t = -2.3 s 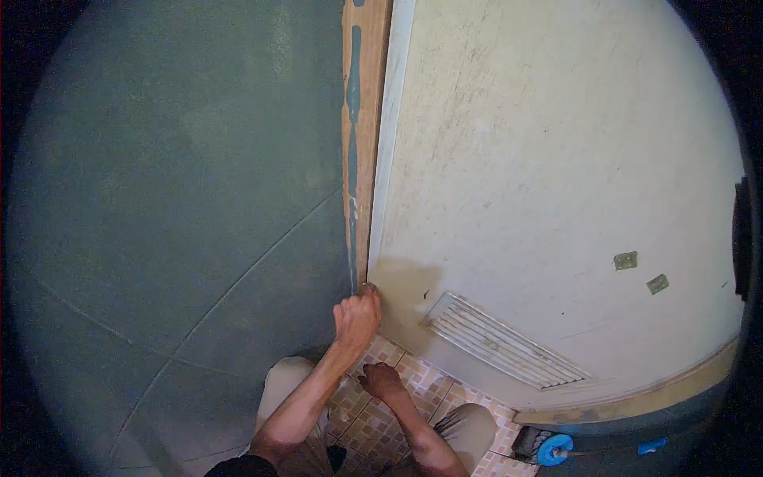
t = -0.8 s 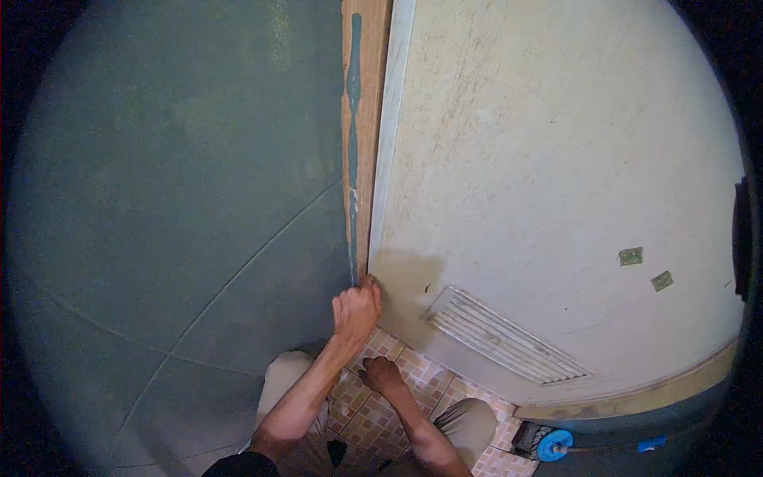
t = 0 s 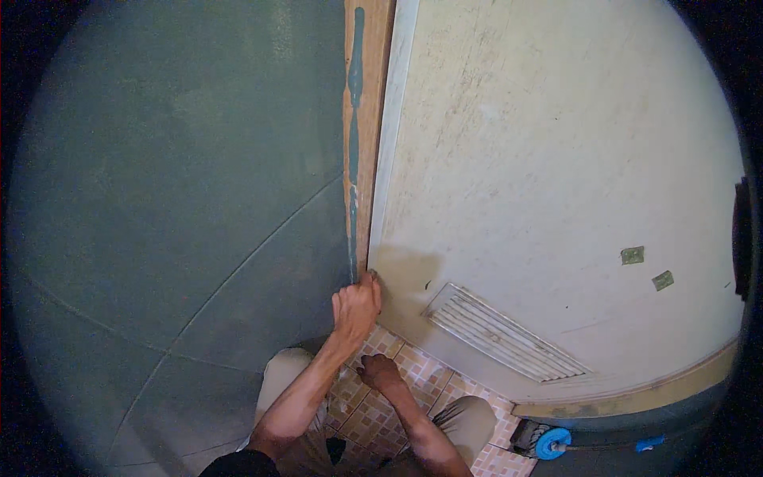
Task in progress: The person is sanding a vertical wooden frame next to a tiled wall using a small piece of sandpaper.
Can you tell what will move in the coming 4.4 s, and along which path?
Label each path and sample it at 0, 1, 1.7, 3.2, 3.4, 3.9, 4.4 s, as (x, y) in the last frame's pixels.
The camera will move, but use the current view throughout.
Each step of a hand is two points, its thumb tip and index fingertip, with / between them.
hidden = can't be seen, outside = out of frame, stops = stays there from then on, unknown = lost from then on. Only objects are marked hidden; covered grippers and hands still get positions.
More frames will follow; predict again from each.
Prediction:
small reddish-brown piece of sandpaper: (377, 285) (374, 287) (371, 283) (373, 285) (369, 284) (360, 285) (374, 288)
off-white door with vent: (534, 207) (534, 207) (534, 207) (552, 236) (554, 232) (531, 217) (540, 221)
left hand: (374, 282)/(366, 278) (372, 282)/(363, 284) (369, 277)/(362, 278) (363, 270)/(360, 273) (361, 267)/(357, 272) (357, 271)/(351, 277) (366, 276)/(359, 279)
right hand: (359, 368)/(367, 365) (357, 370)/(367, 364) (358, 371)/(366, 364) (480, 338)/(476, 336) (543, 373)/(535, 365) (539, 381)/(533, 371) (543, 381)/(538, 373)

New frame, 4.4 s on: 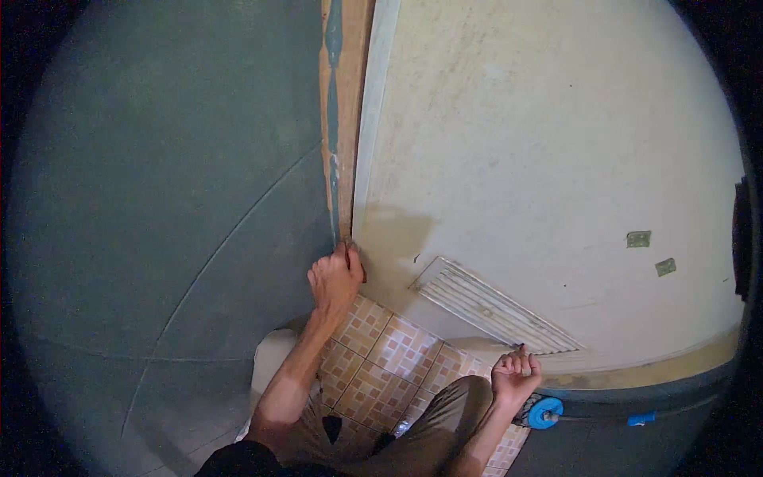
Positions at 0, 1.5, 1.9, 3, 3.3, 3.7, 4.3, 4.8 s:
small reddish-brown piece of sandpaper: (360, 262) (362, 230) (362, 237) (387, 270) (375, 269) (352, 255) stops
left hand: (350, 250)/(344, 253) (355, 220)/(347, 220) (353, 223)/(346, 227) (381, 267)/(371, 267) (373, 266)/(363, 263) (347, 256)/(334, 249) (341, 258)/(329, 250) (350, 260)/(337, 253)
right hand: (535, 355)/(530, 346) (492, 334)/(488, 331) (486, 339)/(479, 331) (567, 426)/(583, 395) (575, 423)/(599, 406) (547, 406)/(570, 392) (530, 394)/(551, 381) (531, 383)/(555, 371)

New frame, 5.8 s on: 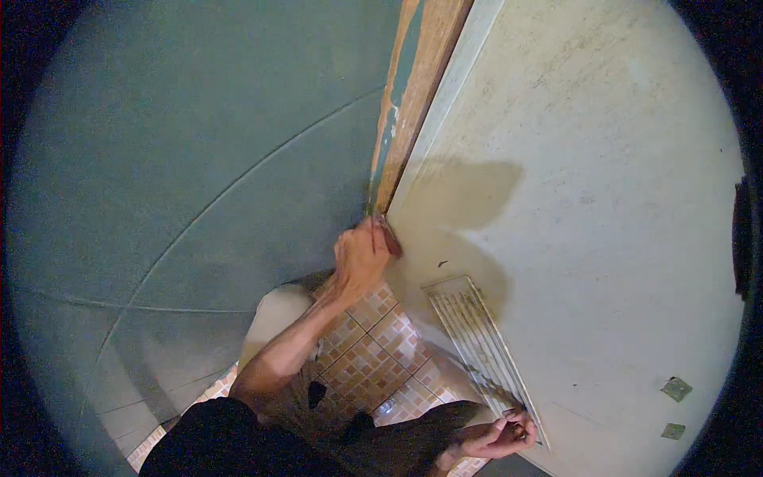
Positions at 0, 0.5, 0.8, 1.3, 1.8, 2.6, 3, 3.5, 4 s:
left hand: (380, 227)/(376, 232) (374, 222)/(376, 233) (374, 218)/(377, 229) (376, 221)/(382, 234) (377, 227)/(384, 243) (376, 230)/(377, 234) (369, 215)/(380, 232) (371, 221)/(372, 230) (379, 231)/(378, 239)

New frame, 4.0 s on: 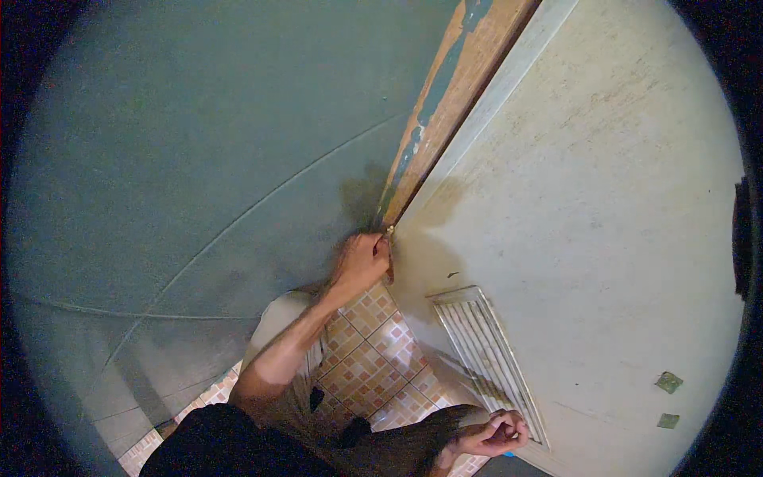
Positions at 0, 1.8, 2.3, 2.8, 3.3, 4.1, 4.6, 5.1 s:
small reddish-brown piece of sandpaper: (390, 261) (387, 250) (393, 248) (393, 254) (384, 241) (395, 348) (412, 354) hidden
left hand: (384, 243)/(382, 250) (379, 244)/(378, 252) (380, 235)/(382, 244) (380, 238)/(382, 246) (374, 227)/(377, 234) (408, 330)/(393, 338) (425, 345)/(409, 353) (393, 390)/(388, 382)
right hand: (503, 419)/(519, 419) (500, 417)/(516, 417) (494, 409)/(511, 410) (480, 409)/(498, 410) (506, 432)/(517, 429) (459, 424)/(456, 420) (427, 440)/(431, 432) (405, 465)/(411, 457)

